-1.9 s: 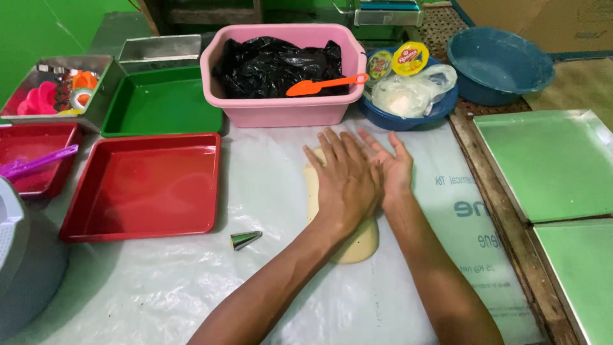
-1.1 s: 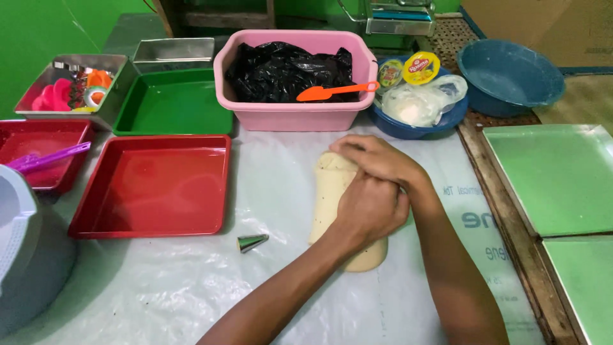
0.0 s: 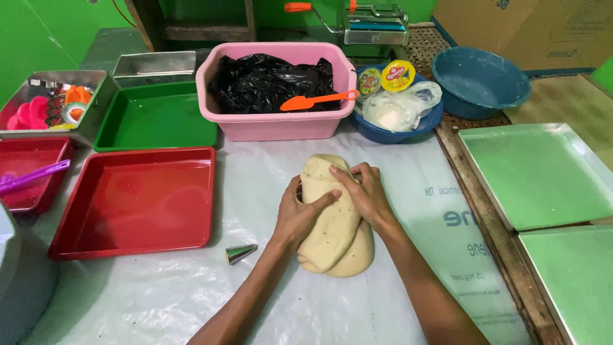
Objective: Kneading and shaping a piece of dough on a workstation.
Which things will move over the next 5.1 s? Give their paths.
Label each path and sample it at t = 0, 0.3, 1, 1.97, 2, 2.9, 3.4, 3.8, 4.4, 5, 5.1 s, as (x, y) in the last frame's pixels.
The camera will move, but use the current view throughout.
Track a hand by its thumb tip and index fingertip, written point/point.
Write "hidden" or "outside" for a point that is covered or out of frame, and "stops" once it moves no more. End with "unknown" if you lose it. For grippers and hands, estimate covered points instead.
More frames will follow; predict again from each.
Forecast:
large lump of pale dough: (334, 216) (335, 213) (337, 216) (346, 191) (345, 189) (340, 189) (336, 194) (337, 196) (334, 194) (328, 190) (325, 194)
left hand: (344, 195)/(315, 177) (349, 199)/(320, 165) (345, 219)/(324, 173) (283, 170)/(312, 185) (282, 165)/(309, 180) (308, 166)/(300, 159) (386, 209)/(371, 154) (397, 226)/(390, 154) (401, 210)/(380, 172) (364, 209)/(332, 143) (341, 210)/(310, 153)
right hand: (330, 173)/(346, 176) (332, 178)/(361, 164) (339, 194)/(355, 165) (393, 151)/(385, 149) (396, 150)/(386, 148) (379, 155)/(381, 161) (385, 156)/(391, 172) (391, 151)/(397, 178) (392, 152)/(397, 185) (373, 152)/(343, 138) (349, 155)/(334, 138)

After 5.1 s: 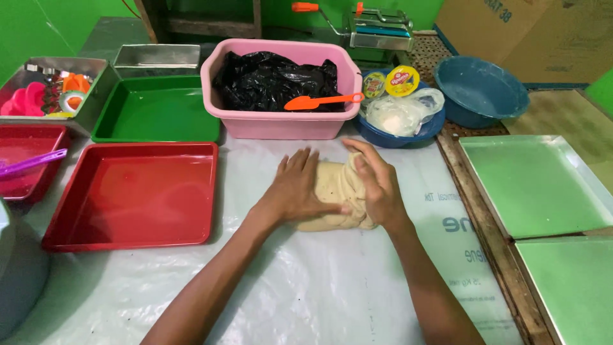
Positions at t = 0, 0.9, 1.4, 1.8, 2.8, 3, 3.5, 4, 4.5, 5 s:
left hand: (346, 212)/(315, 153) (329, 215)/(316, 158) (343, 219)/(316, 155) (342, 218)/(315, 157) (340, 159)/(330, 149) (343, 158)/(333, 164) (344, 157)/(334, 167) (347, 164)/(332, 170) (351, 162)/(337, 165) (342, 160)/(338, 170)
right hand: (358, 157)/(342, 139) (291, 177)/(315, 145) (344, 151)/(336, 140) (321, 156)/(330, 156) (349, 145)/(340, 167) (352, 147)/(341, 173) (352, 147)/(343, 171) (361, 145)/(336, 162) (364, 142)/(344, 174) (359, 145)/(338, 165)

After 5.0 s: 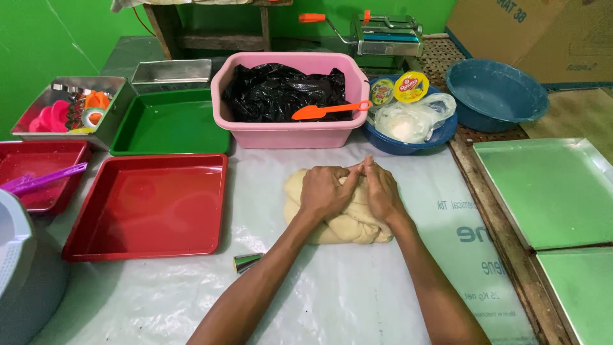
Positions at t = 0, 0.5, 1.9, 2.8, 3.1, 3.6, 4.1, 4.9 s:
left hand: (355, 173)/(352, 182) (335, 151)/(331, 180) (339, 172)/(346, 173) (364, 192)/(346, 195) (359, 191)/(345, 199) (334, 177)/(335, 192) (330, 188)/(341, 175) (338, 173)/(330, 203)

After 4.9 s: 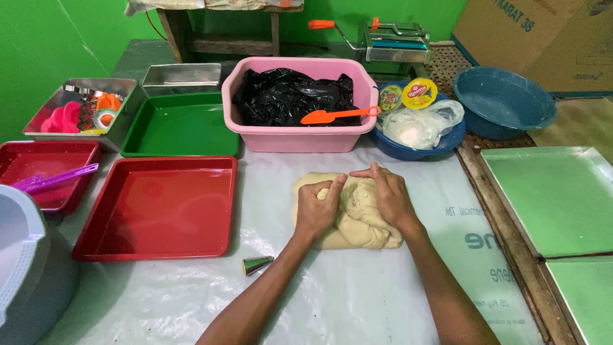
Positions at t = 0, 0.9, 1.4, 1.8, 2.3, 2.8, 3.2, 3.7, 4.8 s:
left hand: (344, 178)/(336, 208) (330, 186)/(340, 187) (320, 177)/(333, 191) (316, 177)/(330, 193) (317, 179)/(330, 196) (316, 178)/(328, 195) (318, 178)/(330, 194) (324, 182)/(334, 190) (339, 186)/(342, 190)
right hand: (376, 165)/(350, 174) (363, 173)/(355, 174) (325, 169)/(330, 184) (319, 167)/(339, 181) (327, 159)/(344, 182) (339, 165)/(341, 168) (343, 220)/(341, 212) (348, 208)/(345, 206) (369, 192)/(366, 185)

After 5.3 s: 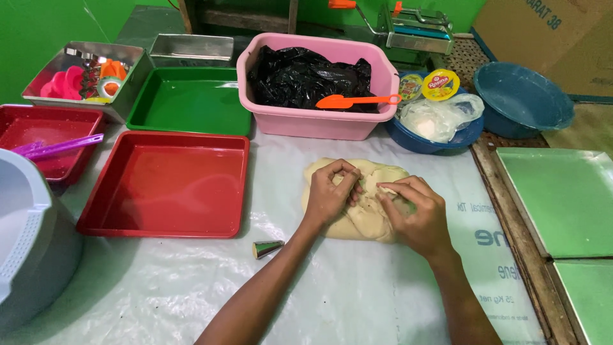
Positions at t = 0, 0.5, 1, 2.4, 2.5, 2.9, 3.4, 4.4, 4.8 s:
left hand: (357, 172)/(360, 179) (360, 173)/(361, 180) (364, 174)/(361, 174) (351, 163)/(343, 196) (350, 163)/(344, 194) (351, 164)/(348, 194) (353, 164)/(348, 192) (348, 165)/(346, 194) (352, 157)/(348, 190)
right hand: (380, 195)/(378, 184) (385, 184)/(386, 174) (362, 184)/(358, 176) (369, 185)/(363, 180) (369, 185)/(364, 181) (367, 186)/(362, 182) (367, 186)/(362, 186) (368, 188)/(364, 183) (358, 200)/(365, 166)

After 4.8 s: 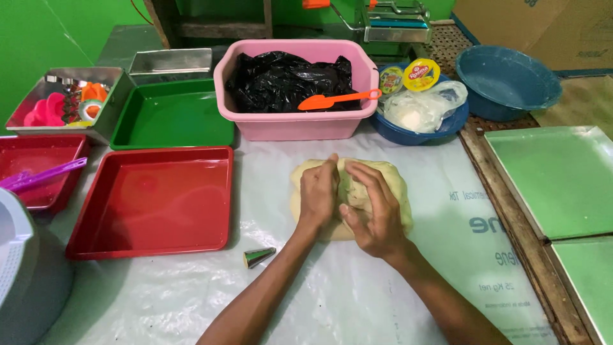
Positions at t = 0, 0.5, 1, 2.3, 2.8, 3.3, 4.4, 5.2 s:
small piece of dough: hidden hidden (306, 205) (305, 189) (325, 194) (345, 199) (319, 205) (313, 200)
left hand: (334, 159)/(333, 192) (308, 142)/(341, 165) (287, 161)/(309, 148) (319, 168)/(319, 201) (286, 169)/(342, 175) (303, 171)/(339, 171) (320, 181)/(331, 177) (297, 164)/(318, 191)
right hand: (341, 203)/(346, 167) (347, 161)/(336, 175) (289, 223)/(294, 198) (323, 193)/(323, 166) (320, 208)/(323, 193) (355, 169)/(341, 195) (358, 175)/(337, 160) (320, 193)/(310, 173)

